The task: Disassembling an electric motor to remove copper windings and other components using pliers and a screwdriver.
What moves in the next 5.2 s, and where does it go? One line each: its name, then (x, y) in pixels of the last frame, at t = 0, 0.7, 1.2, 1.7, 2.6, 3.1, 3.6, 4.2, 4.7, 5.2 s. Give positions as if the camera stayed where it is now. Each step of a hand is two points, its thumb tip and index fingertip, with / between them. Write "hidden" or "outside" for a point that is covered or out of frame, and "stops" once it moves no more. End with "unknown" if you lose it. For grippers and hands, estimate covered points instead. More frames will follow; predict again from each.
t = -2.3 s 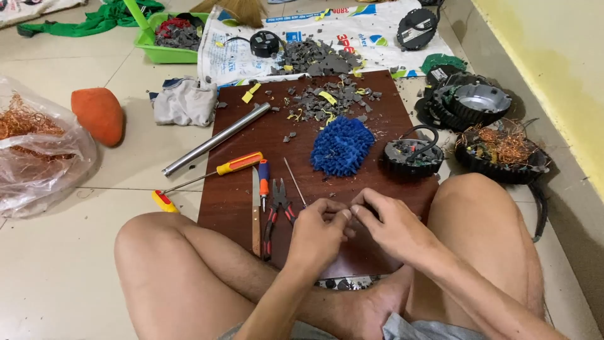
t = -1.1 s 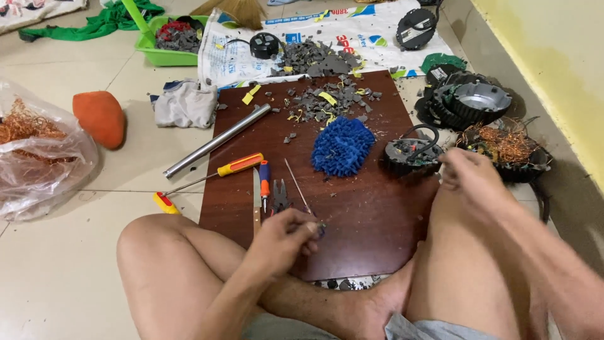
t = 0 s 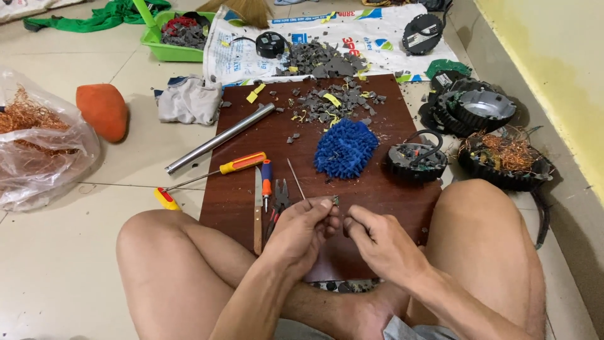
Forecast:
small wire-wound core: (335, 201) (333, 208) (344, 202) (342, 213) (348, 210) (355, 215) (349, 201) (359, 198) (349, 215) (363, 225)
left hand: (325, 203)/(333, 205) (332, 218)/(333, 214) (342, 204)/(343, 199) (335, 219)/(339, 213) (349, 219)/(348, 206) (349, 211)/(354, 219) (347, 205)/(349, 199) (356, 205)/(356, 196) (344, 223)/(349, 216) (357, 235)/(361, 226)
right hand: (351, 225)/(351, 237) (366, 212)/(354, 220) (365, 224)/(356, 188) (360, 212)/(361, 220) (365, 203)/(363, 218) (366, 203)/(365, 217) (366, 216)/(369, 238) (371, 191)/(352, 155) (365, 202)/(366, 206) (372, 200)/(369, 207)

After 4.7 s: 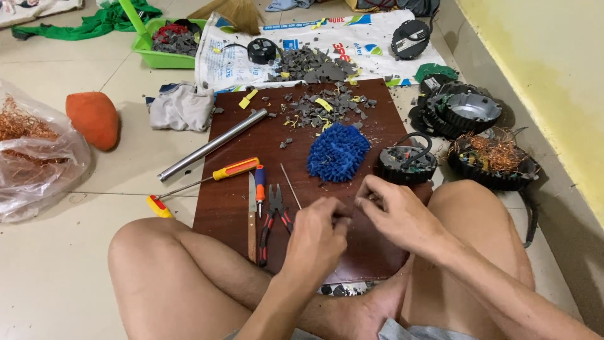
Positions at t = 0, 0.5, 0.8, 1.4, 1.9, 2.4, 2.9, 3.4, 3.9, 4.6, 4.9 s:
small wire-wound core: (345, 216) (360, 226) (341, 236) (335, 214) (332, 209) (347, 205) (337, 212) (331, 209) (350, 216) (337, 193) (346, 210)
thin copper wire strand: hidden hidden hidden hidden (364, 263) (365, 256) (365, 250) (362, 259) (362, 250) (362, 237) (370, 255)
left hand: (340, 223)/(345, 217) (354, 236)/(357, 227) (338, 240)/(342, 237) (330, 216)/(329, 209) (330, 216)/(334, 207) (348, 214)/(345, 204) (334, 219)/(331, 211) (329, 215)/(332, 209) (351, 223)/(351, 214) (331, 194)/(331, 191) (341, 215)/(345, 207)
right hand: (361, 203)/(362, 208) (368, 201)/(365, 208) (365, 200)/(357, 203) (344, 224)/(342, 225) (348, 192)/(342, 197) (362, 203)/(353, 203) (367, 215)/(361, 178) (347, 210)/(346, 211) (363, 212)/(354, 207) (355, 201)/(347, 201) (360, 192)/(361, 199)

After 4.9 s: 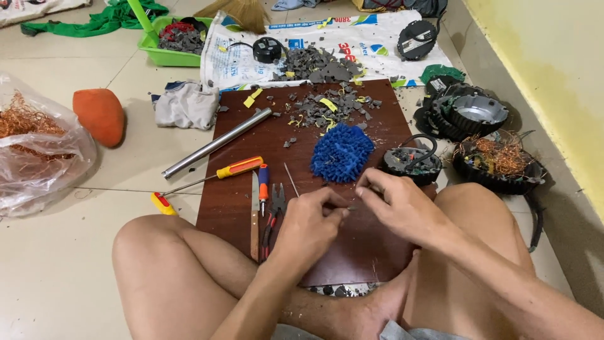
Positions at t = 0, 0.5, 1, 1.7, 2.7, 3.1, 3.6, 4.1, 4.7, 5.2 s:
small wire-wound core: (347, 210) (344, 188) (343, 204) (337, 211) (352, 196) (352, 197) (341, 203) (344, 212) (348, 207) (342, 223)
thin copper wire strand: (372, 255) hidden hidden hidden (366, 255) (356, 264) (375, 257) (364, 256) (352, 254) (361, 264)
left hand: (342, 214)/(347, 207) (341, 193)/(338, 187) (339, 207)/(341, 200) (332, 219)/(337, 214) (348, 206)/(347, 199) (349, 198)/(346, 194) (337, 208)/(342, 201) (338, 218)/(343, 213) (340, 209)/(345, 207) (337, 227)/(333, 220)
right hand: (362, 192)/(363, 199) (361, 217)/(352, 212) (353, 207)/(349, 208) (354, 209)/(343, 204) (373, 214)/(372, 207) (355, 211)/(347, 213) (372, 211)/(367, 224) (387, 191)/(379, 203) (352, 211)/(352, 210) (356, 226)/(350, 217)

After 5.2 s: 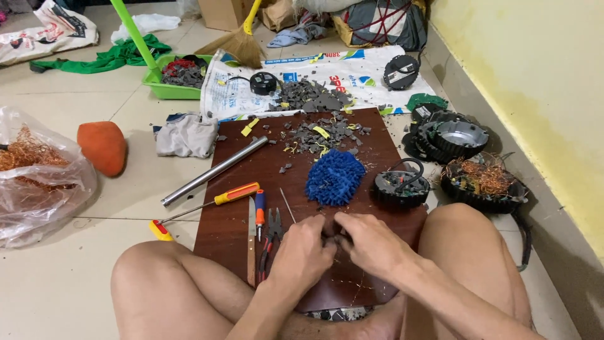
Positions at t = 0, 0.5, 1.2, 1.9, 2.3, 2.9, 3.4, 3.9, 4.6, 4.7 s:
small wire-wound core: (333, 240) (337, 229) (329, 220) (309, 219) (331, 202) (330, 217) (337, 224) (331, 221) (324, 225) (325, 224)
thin copper wire strand: (353, 280) (362, 276) (351, 277) (362, 258) (361, 256) (359, 260) (364, 263) (355, 272) (368, 283) (362, 283)
left hand: (328, 244)/(324, 237) (330, 240)/(332, 230) (320, 221)/(329, 218) (303, 225)/(309, 215) (329, 217)/(320, 201) (327, 225)/(329, 215) (334, 234)/(337, 224) (327, 224)/(329, 232) (320, 226)/(323, 235) (326, 226)/(326, 233)
right hand: (347, 243)/(341, 234) (344, 223)/(346, 234) (335, 220)/(331, 228) (363, 196)/(363, 195) (355, 194)/(355, 204) (345, 201)/(338, 202) (347, 217)/(348, 222) (343, 229)/(339, 237) (343, 235)/(344, 242) (342, 244)/(344, 252)

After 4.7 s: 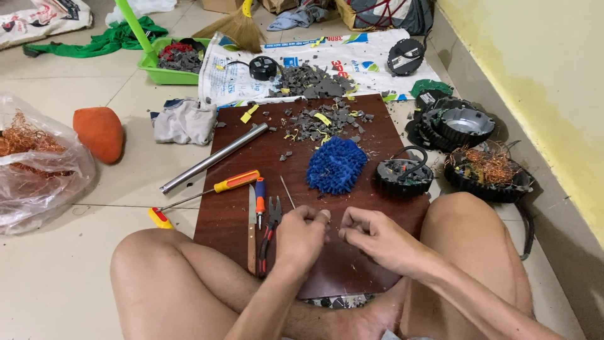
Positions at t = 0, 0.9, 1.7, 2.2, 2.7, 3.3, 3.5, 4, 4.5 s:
small wire-wound core: (327, 215) (333, 212) (313, 213) (315, 200) (343, 221) (336, 225) (312, 199) (309, 191) (303, 203)
thin copper wire strand: (363, 274) (356, 260) (348, 266) (350, 252) (362, 257) (356, 248) (349, 263) (335, 259) (354, 253)
left hand: (328, 217)/(328, 224) (325, 210)/(331, 213) (313, 211)/(317, 218) (307, 198)/(306, 200) (342, 220)/(341, 224) (332, 220)/(333, 225) (308, 202)/(312, 204) (302, 188)/(302, 192) (300, 202)/(304, 206)
right hand: (343, 235)/(345, 243) (345, 221)/(348, 234) (340, 231)/(335, 239) (344, 229)/(333, 228) (347, 208)/(337, 217) (348, 204)/(346, 217) (336, 232)/(339, 247) (348, 233)/(332, 237) (354, 217)/(353, 215)

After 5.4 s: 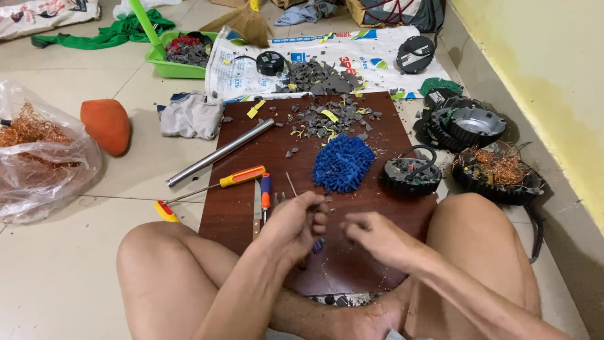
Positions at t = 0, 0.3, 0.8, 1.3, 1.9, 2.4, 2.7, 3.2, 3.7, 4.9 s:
small wire-wound core: (327, 199) (315, 208) (299, 195) (332, 209) (334, 219) (333, 226) (322, 197) (303, 177) hidden hidden
thin copper wire strand: (340, 257) (348, 254) (355, 247) (357, 256) (366, 247) (362, 233) (350, 246) (361, 243) (388, 237) hidden
left hand: (321, 202)/(321, 202) (315, 208)/(316, 216) (299, 195)/(304, 200) (326, 206)/(324, 209) (328, 218)/(332, 223) (329, 231)/(331, 234) (317, 198)/(318, 200) (298, 177)/(296, 178) (289, 255)/(291, 259) (293, 247)/(302, 247)
right hand: (344, 235)/(339, 229) (346, 213)/(343, 225) (353, 207)/(337, 207) (344, 212)/(328, 218) (356, 204)/(357, 195) (374, 203)/(362, 203) (364, 220)/(361, 221) (359, 222)/(356, 218) (438, 144)/(437, 157) (363, 238)/(360, 231)

